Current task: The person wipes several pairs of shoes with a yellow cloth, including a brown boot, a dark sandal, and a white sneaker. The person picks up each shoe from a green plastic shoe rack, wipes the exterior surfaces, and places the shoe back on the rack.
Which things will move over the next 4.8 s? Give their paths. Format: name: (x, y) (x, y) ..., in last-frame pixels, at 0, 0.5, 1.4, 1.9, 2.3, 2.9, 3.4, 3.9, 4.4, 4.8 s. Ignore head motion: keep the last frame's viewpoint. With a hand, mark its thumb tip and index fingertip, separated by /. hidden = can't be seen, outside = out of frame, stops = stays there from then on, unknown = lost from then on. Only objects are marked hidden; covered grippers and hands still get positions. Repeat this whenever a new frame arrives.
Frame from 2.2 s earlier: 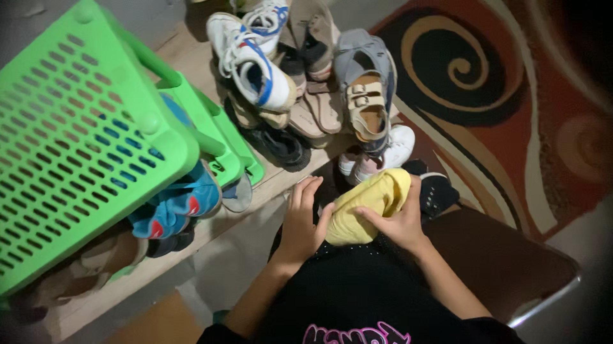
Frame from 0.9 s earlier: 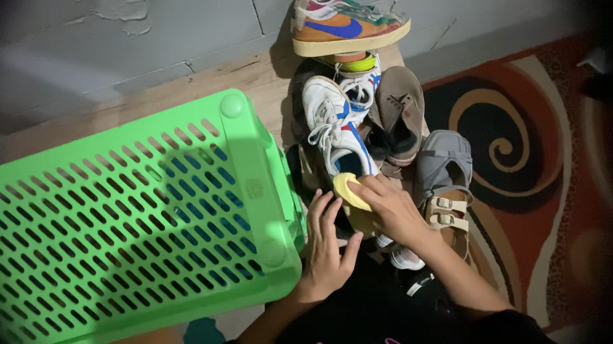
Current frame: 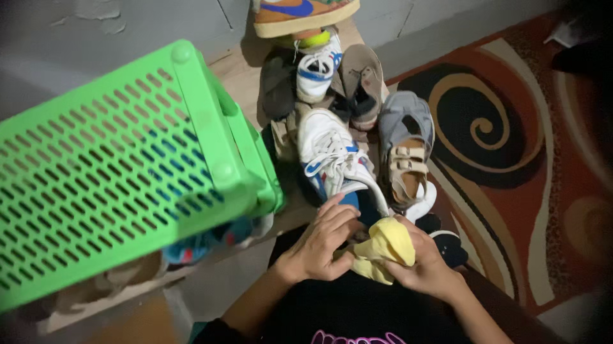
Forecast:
yellow cloth: (385, 248) (417, 319) outside outside outside outside outside outside outside outside
white sneaker with blue and red stripes: (337, 168) (344, 257) outside outside outside (230, 324) (250, 294) (241, 295) (235, 290) (240, 296)
left hand: (351, 256)/(358, 231) (368, 340)/(354, 298) outside outside outside outside outside outside outside outside
right hand: (380, 259)/(385, 231) (415, 328)/(416, 286) outside outside outside outside outside outside outside outside

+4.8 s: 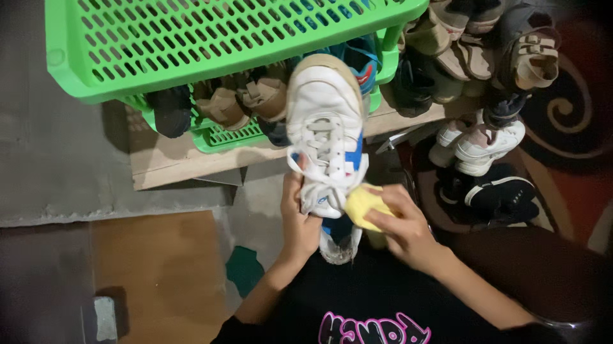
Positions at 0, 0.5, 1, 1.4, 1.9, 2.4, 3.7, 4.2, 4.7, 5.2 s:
yellow cloth: (367, 207) (370, 198) (374, 194) (389, 211) (403, 211) (384, 215) (385, 179) (393, 178) (414, 169) (394, 202)
white sneaker with blue and red stripes: (327, 156) (327, 159) (323, 158) (320, 161) (329, 160) (346, 167) (357, 178) (354, 179) (351, 176) (344, 173)
left hand: (335, 198)/(304, 155) (348, 206)/(308, 158) (326, 196)/(298, 159) (323, 193)/(297, 156) (334, 202)/(305, 163) (332, 205)/(317, 170) (343, 217)/(324, 176) (343, 215)/(321, 176) (337, 204)/(312, 170) (334, 202)/(307, 164)
right hand: (382, 226)/(366, 217) (386, 214)/(372, 204) (385, 214)/(375, 197) (397, 221)/(385, 212) (411, 218)/(403, 204) (403, 223)/(384, 210) (393, 202)/(383, 183) (404, 199)/(388, 179) (422, 191)/(409, 166) (407, 209)/(389, 194)

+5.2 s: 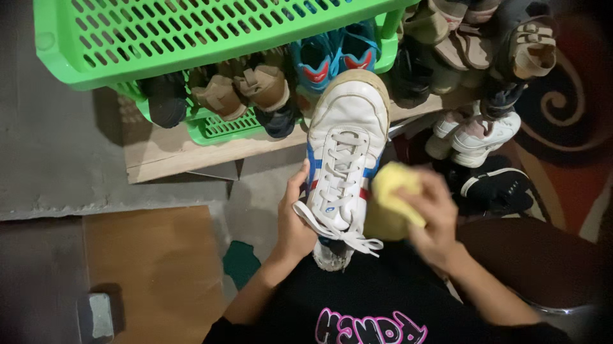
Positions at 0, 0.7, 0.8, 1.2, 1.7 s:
yellow cloth: (394, 198) (407, 161) (394, 173) (416, 162) (399, 192)
white sneaker with blue and red stripes: (343, 169) (350, 179) (347, 177) (344, 179) (344, 183)
left hand: (333, 198)/(305, 161) (334, 208)/(311, 173) (329, 203)/(304, 171) (332, 212)/(304, 176) (329, 221)/(308, 179)
right hand: (406, 204)/(388, 189) (405, 186)/(401, 161) (393, 192)/(383, 171) (408, 184)/(409, 164) (411, 206)/(403, 179)

